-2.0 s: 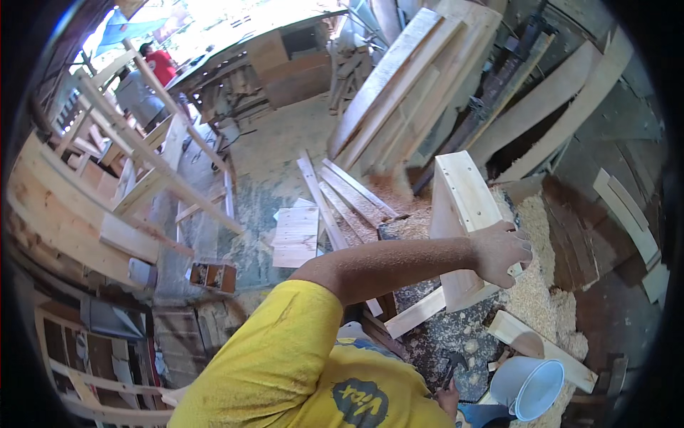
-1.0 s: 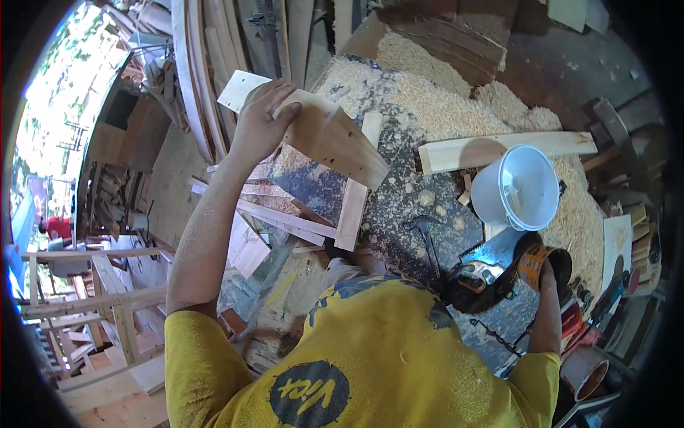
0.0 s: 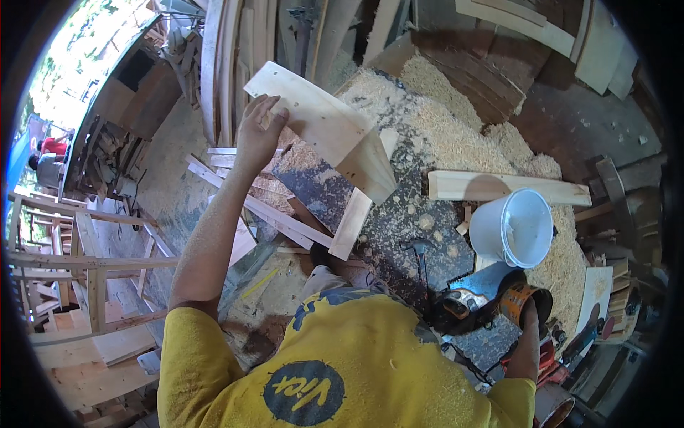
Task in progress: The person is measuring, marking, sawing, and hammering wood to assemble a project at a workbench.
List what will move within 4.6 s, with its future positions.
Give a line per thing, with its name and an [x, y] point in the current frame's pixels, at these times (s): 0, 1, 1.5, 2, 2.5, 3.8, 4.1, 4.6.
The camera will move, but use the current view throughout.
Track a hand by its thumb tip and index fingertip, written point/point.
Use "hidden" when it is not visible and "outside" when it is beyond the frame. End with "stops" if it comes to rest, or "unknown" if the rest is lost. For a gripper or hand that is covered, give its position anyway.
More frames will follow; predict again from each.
curved wooden drawer: [326, 128] [311, 113] [295, 138] [291, 132] [351, 126] [278, 120] [278, 120] [294, 122]
small metal nail: hidden hidden hidden hidden hidden [333, 119] [339, 118] [347, 130]
left hand: [282, 112]/[272, 97] [262, 86]/[271, 75] [252, 136]/[269, 117] [260, 206]/[291, 193] [348, 157]/[375, 143] [329, 138]/[331, 132] [342, 121]/[347, 111] [346, 127]/[354, 127]
right hand: [520, 296]/[520, 291] [462, 150]/[461, 147] [456, 99]/[452, 111] outside/[409, 5] outside [354, 111]/[356, 118] [355, 113]/[356, 120] [435, 231]/[443, 231]

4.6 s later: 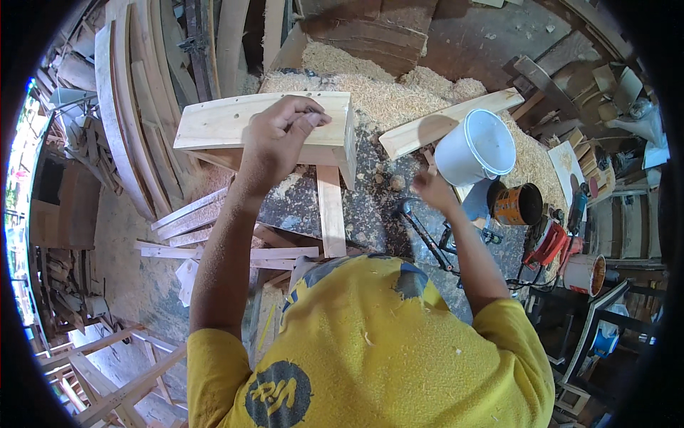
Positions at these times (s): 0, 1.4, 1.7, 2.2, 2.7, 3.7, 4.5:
curved wooden drawer: [262, 131] [241, 153] [242, 153] [249, 150] [274, 142] [242, 146] [308, 139]
claw hammer: [425, 233] [404, 130] [395, 132] [445, 135] [392, 188] [386, 138] [440, 208]
small metal nail: [321, 117] hidden hidden [340, 142] stops
left hand: [312, 117]/[317, 116] [342, 139]/[343, 133] [342, 141]/[344, 134] [352, 164]/[335, 96] [347, 153]/[335, 96] [359, 154]/[335, 100] [328, 146]/[323, 88]
right hand: [413, 185]/[419, 182] [450, 182]/[440, 127] [459, 180]/[448, 127] [450, 189]/[457, 139] [384, 220]/[399, 185] [460, 196]/[450, 138] [436, 221]/[442, 195]

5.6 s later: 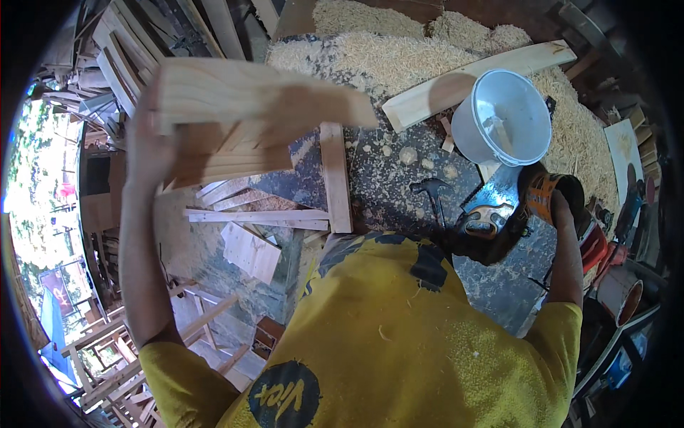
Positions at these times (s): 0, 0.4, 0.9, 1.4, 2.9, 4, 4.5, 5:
curved wooden drawer: [256, 116] [247, 101] [321, 101] [338, 112] [324, 135] [328, 148] [329, 141] [342, 136]
claw hammer: [436, 203] [436, 203] [436, 203] [436, 203] [436, 203] [455, 220] [380, 229] [448, 214]
small metal nail: hidden hidden hidden [362, 191] hidden [268, 250] [272, 241] [290, 255]
left hand: [177, 114]/[165, 71] [158, 130]/[152, 121] [316, 155]/[249, 162] [354, 199]/[287, 180] [311, 190]/[314, 184] [331, 205]/[324, 195] [332, 199]/[326, 194] [353, 205]/[348, 178]
right hand: [540, 199]/[535, 191] [547, 199]/[544, 196] [581, 195]/[577, 199] [423, 169]/[421, 173] [414, 175]/[420, 165] [426, 263]/[444, 232] [380, 289]/[355, 266] [429, 276]/[445, 246]

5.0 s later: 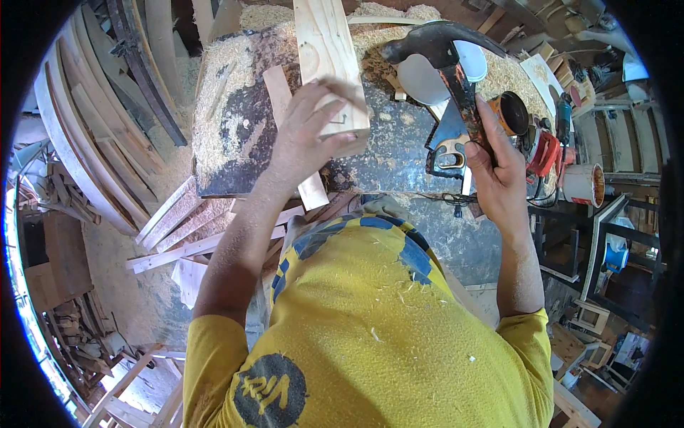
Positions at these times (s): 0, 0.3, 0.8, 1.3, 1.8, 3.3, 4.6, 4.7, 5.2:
curved wooden drawer: [331, 64] [339, 64] [342, 60] [347, 67] [345, 60] [346, 72] [343, 69] [363, 62] [356, 33]
claw hammer: [460, 86] [462, 90] [441, 110] [602, 174] [428, 130] [416, 160] [482, 187] [502, 177] [515, 49]
left hand: [347, 138]/[343, 102] [354, 139]/[347, 97] [365, 140]/[358, 99] [366, 140]/[358, 100] [365, 140]/[357, 99] [326, 103]/[314, 57] [382, 61]/[350, 68] [370, 15]/[342, 34] outside/[293, 4]
right hand: [465, 148]/[474, 100] [477, 155]/[481, 109] [474, 173]/[479, 123] [516, 184]/[522, 162] [477, 180]/[471, 149] [421, 183]/[421, 173] [472, 209]/[467, 210] [487, 196]/[480, 194] [511, 125]/[499, 115]

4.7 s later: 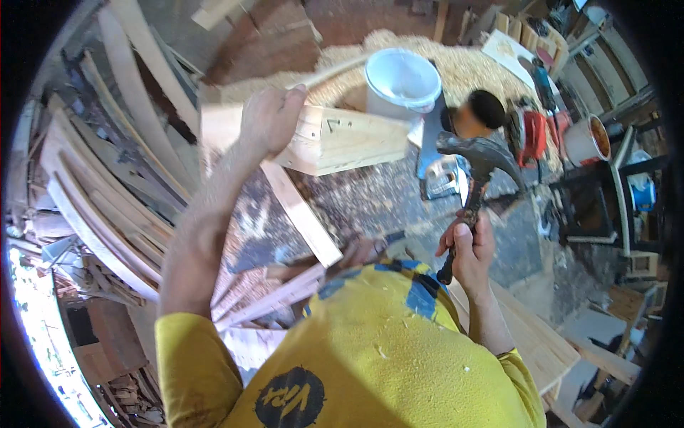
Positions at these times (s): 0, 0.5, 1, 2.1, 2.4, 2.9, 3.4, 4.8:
curved wooden drawer: [315, 137] [293, 128] [293, 144] [266, 150] [241, 183] [222, 198] [236, 134] [300, 150]
claw hammer: [473, 193] [408, 78] [440, 89] [384, 120] [405, 172] [401, 198] stops
left hand: [303, 94]/[291, 117] [222, 97]/[234, 120] [212, 135]/[223, 144] [179, 181]/[194, 178] [138, 252]/[150, 242] [130, 281]/[142, 247] [195, 253]/[217, 218] [282, 244]/[280, 236]
right hand: [460, 219]/[455, 218] [424, 168]/[420, 156] [415, 182]/[409, 168] [392, 165]/[396, 173] [400, 191]/[404, 195] [308, 120]/[283, 104] [196, 41]/[247, 50] [471, 98]/[469, 97]

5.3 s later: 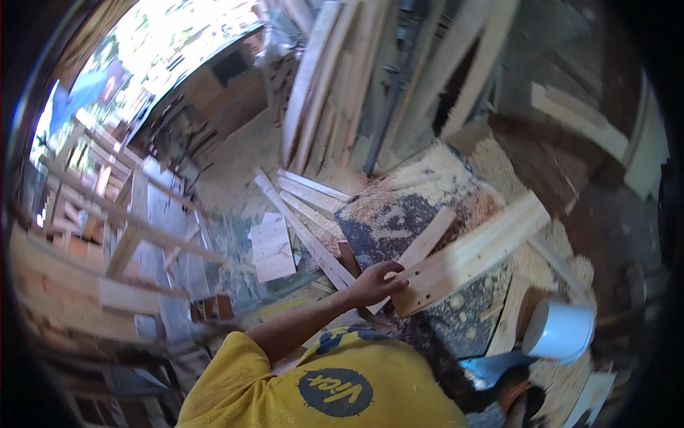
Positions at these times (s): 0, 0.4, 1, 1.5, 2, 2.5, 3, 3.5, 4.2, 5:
curved wooden drawer: [470, 255] [470, 253] [460, 263] [460, 263] [460, 263] [457, 274] [453, 277] [448, 282] [460, 276] [462, 282]
claw hammer: [433, 355] [433, 355] [433, 355] [431, 347] [432, 355] [468, 388] [451, 372] [431, 318] [413, 306] [395, 378]
small metal nail: hidden hidden hidden hidden [402, 282] [409, 281] [412, 282] [417, 284] [414, 286] [411, 289]
left hand: [404, 283]/[400, 270] [403, 284]/[399, 271] [411, 340]/[428, 326] [383, 322]/[391, 322] [398, 280]/[404, 280] [404, 281]/[411, 281] [408, 282]/[415, 280] [407, 283]/[414, 281] [405, 289]/[413, 284] [401, 293]/[419, 280]
right hand: [513, 359]/[516, 353] [477, 349]/[476, 348] [501, 400]/[497, 404] [427, 363]/[432, 366] [423, 363]/[422, 363] [438, 391]/[440, 390] [421, 378]/[428, 376] [406, 354]/[423, 332] [403, 363]/[418, 333] [389, 352]/[418, 331]

